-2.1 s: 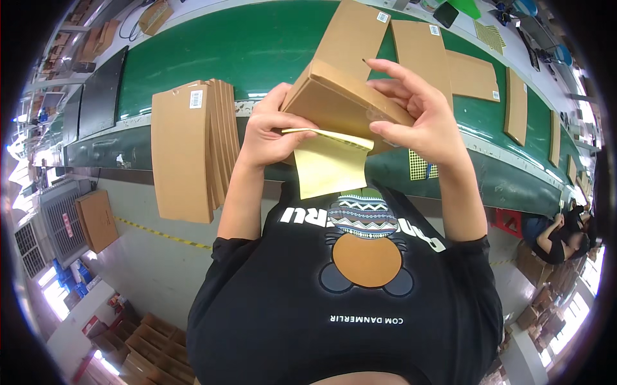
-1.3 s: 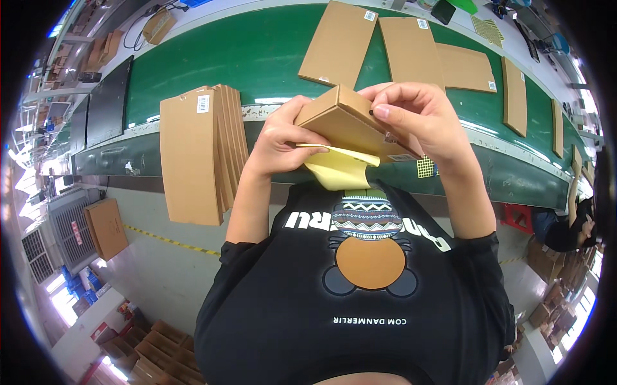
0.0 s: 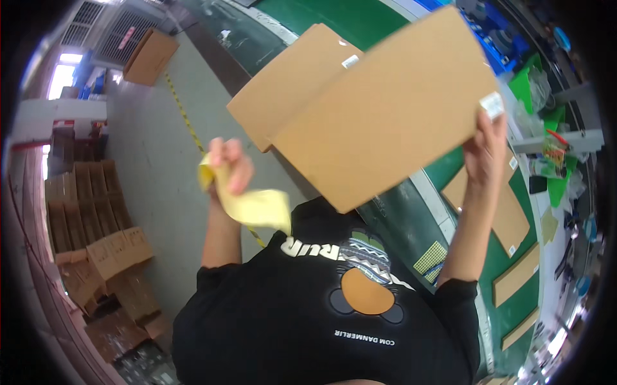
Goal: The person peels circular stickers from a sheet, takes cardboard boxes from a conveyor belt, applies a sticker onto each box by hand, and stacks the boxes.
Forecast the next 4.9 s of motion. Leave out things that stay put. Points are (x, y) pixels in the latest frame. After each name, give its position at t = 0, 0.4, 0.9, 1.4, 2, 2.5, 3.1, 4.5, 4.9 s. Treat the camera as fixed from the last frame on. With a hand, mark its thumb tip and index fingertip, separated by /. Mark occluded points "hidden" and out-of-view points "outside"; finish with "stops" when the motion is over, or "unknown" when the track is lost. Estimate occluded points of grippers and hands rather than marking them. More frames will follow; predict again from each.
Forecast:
yellow sheet of round stickers: (253, 202) (260, 151) (271, 116) (264, 103) (274, 119) (277, 122) (218, 142) hidden (172, 86)
flat cardboard box: (386, 111) (301, 95) (306, 80) (296, 71) (298, 74) (299, 74) (293, 92) (256, 31) (248, 15)
stack of flat cardboard boxes: (284, 82) (284, 82) (284, 82) (284, 82) (284, 82) (284, 82) (284, 82) (284, 56) (276, 41)
left hand: (204, 168)/(216, 166) (222, 148)/(226, 143) (238, 112)/(245, 111) (230, 104)/(239, 103) (237, 114)/(247, 112) (240, 112)/(249, 111) (208, 141)/(219, 131) (216, 53)/(221, 52) (160, 84)/(162, 81)
right hand: (483, 110)/(488, 94) (346, 69)/(365, 61) (350, 51)/(366, 49) (338, 33)/(352, 30) (336, 38)/(347, 36) (346, 39)/(354, 43) (358, 105)/(356, 110) (291, 47)/(301, 51) (403, 52)/(420, 51)

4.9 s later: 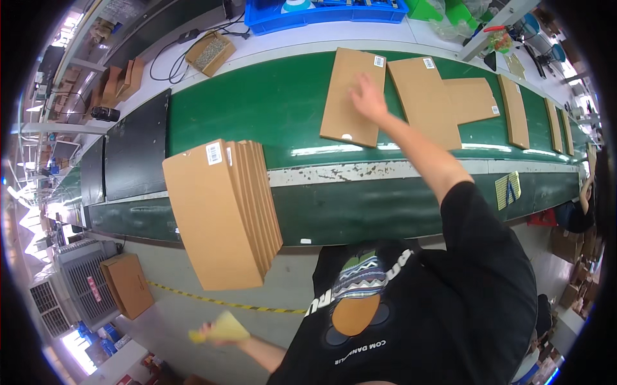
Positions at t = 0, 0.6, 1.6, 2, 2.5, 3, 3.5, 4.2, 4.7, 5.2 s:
yellow sheet of round stickers: (222, 329) (314, 240) (364, 186) (392, 180) (412, 195) (420, 186) (408, 179) (378, 160) (285, 119) (303, 117)
flat cardboard box: (353, 97) (339, 99) (325, 101) (325, 101) (325, 101) (325, 101) (325, 101) (325, 101) (291, 100) (302, 93)
small round dark sticker: hidden hidden hidden hidden hidden hidden hidden hidden (375, 91) (428, 113)
left hand: (211, 339)/(210, 335) (283, 227)/(289, 235) (337, 177)/(338, 175) (379, 169)/(379, 173) (406, 189)/(400, 190) (418, 175)/(410, 178) (405, 164)/(400, 165) (373, 137)/(374, 138) (276, 95)/(273, 98) (286, 96)/(281, 101)
right hand: (345, 93)/(352, 77) (346, 69)/(349, 58) (388, 113)/(382, 105) (427, 175)/(418, 158) (431, 196)/(433, 179) (438, 179)/(440, 171) (426, 168)/(427, 160) (401, 141)/(400, 137) (382, 95)/(377, 93) (434, 115)/(429, 113)

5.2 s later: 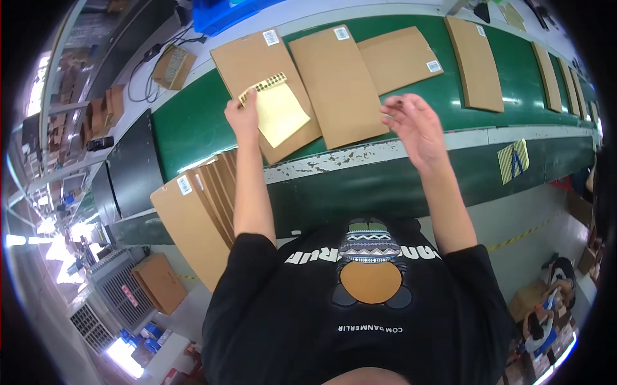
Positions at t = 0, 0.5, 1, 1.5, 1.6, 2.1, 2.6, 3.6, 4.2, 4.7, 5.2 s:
yellow sheet of round stickers: (277, 111) (335, 217) (337, 230) (336, 233) (333, 234) (294, 218) (296, 244) (308, 249) (298, 243) (323, 223) (326, 202)
flat cardboard box: (265, 91) (373, 190) (377, 208) (372, 213) (368, 213) (285, 195) (271, 189) (245, 197) stops
small round dark sticker: (400, 102) (402, 156) (414, 218) (404, 195) (402, 193) hidden hidden hidden hidden hidden hidden
left hand: (254, 94)/(251, 99) (328, 215)/(324, 207) (329, 229)/(327, 221) (327, 232)/(326, 225) (326, 232)/(325, 225) (282, 204)/(280, 196) (287, 245)/(284, 239) (301, 252)/(300, 251) (288, 235)/(290, 237) (318, 210)/(309, 217) (320, 187)/(311, 195)
right hand: (409, 104)/(402, 101) (443, 184)/(436, 185) (422, 216)/(422, 217) (413, 212)/(413, 203) (410, 208)/(407, 191) (322, 185)/(322, 166) (286, 168)/(286, 157) (263, 191)/(263, 184) (312, 236)/(299, 231) (338, 207)/(336, 204) (340, 186)/(334, 179)

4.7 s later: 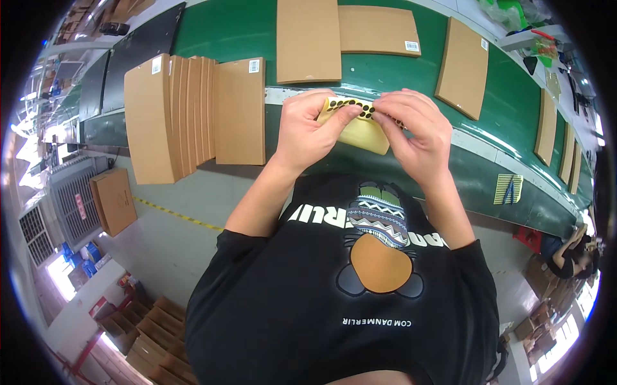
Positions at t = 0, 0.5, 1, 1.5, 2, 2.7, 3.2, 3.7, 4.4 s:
yellow sheet of round stickers: (359, 125) (367, 108) (363, 107) (347, 76) (280, 38) (339, 98) (349, 135) (332, 132) (227, 132)
flat cardboard box: (308, 38) (308, 38) (308, 38) (308, 38) (285, 32) (385, 76) (404, 118) (378, 113) (232, 80)
small round dark sticker: hidden hidden hidden (357, 50) (382, 50) (435, 53) (447, 124) hidden hidden
left hand: (360, 108)/(343, 116) (368, 89)/(351, 97) (364, 86)/(358, 89) (336, 56)/(340, 57) (255, 25)/(255, 26) (331, 93)/(334, 76) (341, 131)/(348, 113) (326, 124)/(331, 108) (202, 117)/(205, 115)
right hand: (382, 114)/(384, 107) (387, 98)/(387, 87) (388, 89)/(385, 81) (360, 51)/(358, 51) (318, 33)/(325, 22) (451, 62)/(445, 57) (459, 126)/(453, 126) (436, 105)/(425, 86) (249, 71)/(250, 70)

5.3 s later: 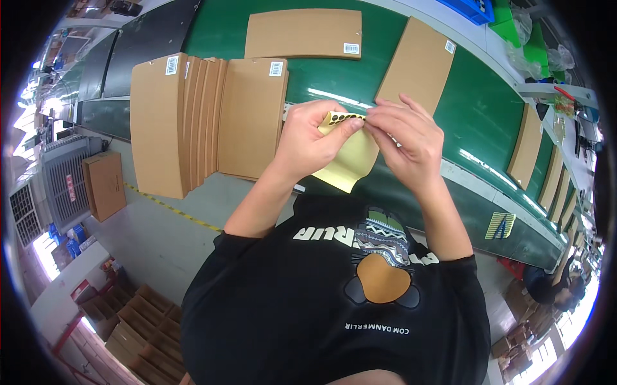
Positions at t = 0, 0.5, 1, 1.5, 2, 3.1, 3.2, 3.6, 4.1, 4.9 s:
yellow sheet of round stickers: (347, 154) (301, 62) (260, 47) (367, 93) (407, 202) (394, 225) (393, 224) (388, 221) (362, 184) (285, 149)
flat cardboard box: (304, 34) (304, 34) (290, 28) (409, 71) (434, 178) (421, 196) (418, 194) (410, 188) (399, 147) (245, 109)
small round dark sticker: hidden (364, 39) (408, 50) (465, 73) hidden (462, 234) (460, 232) (439, 186) (410, 136) hidden
left hand: (359, 123)/(350, 124) (282, 34)/(282, 35) (243, 32)/(239, 37) (358, 65)/(359, 59) (408, 195)/(416, 185) (404, 219)/(413, 214) (403, 219)/(411, 214) (402, 219)/(410, 212) (363, 172)/(368, 159) (264, 128)/(267, 127)
right hand: (374, 124)/(375, 116) (367, 49)/(366, 40) (332, 36)/(353, 29) (436, 108)/(469, 78) (455, 209)/(473, 177) (472, 235)/(464, 236) (469, 233)/(460, 235) (454, 227)/(453, 228) (423, 194)/(434, 161) (301, 95)/(299, 76)

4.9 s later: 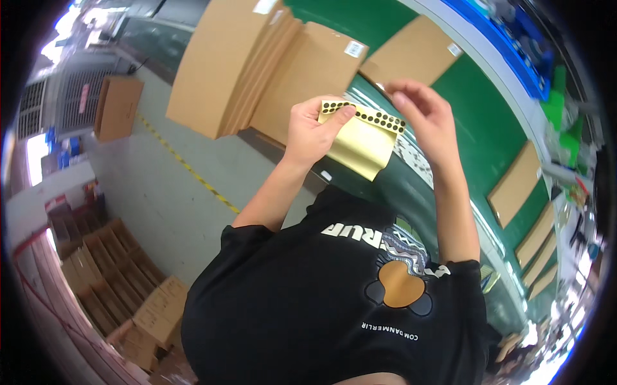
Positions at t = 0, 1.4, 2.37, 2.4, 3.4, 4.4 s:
yellow sheet of round stickers: (362, 138) (409, 72) (436, 167) (435, 173) (434, 256) (416, 237)
flat cardboard box: (413, 56) (397, 53) (430, 131) (433, 135) (438, 188) (427, 182)
small round dark sticker: hidden hidden hidden hidden (500, 293) (484, 231)
left hand: (352, 108)/(352, 109) (412, 43)/(407, 44) (446, 133)/(446, 132) (447, 144)/(447, 142) (442, 251)/(455, 253) (433, 228)/(445, 227)
right hand: (398, 97)/(397, 79) (479, 119)/(484, 109) (467, 189)/(488, 176) (465, 199)/(486, 184) (505, 296)/(499, 297) (505, 249)/(500, 231)

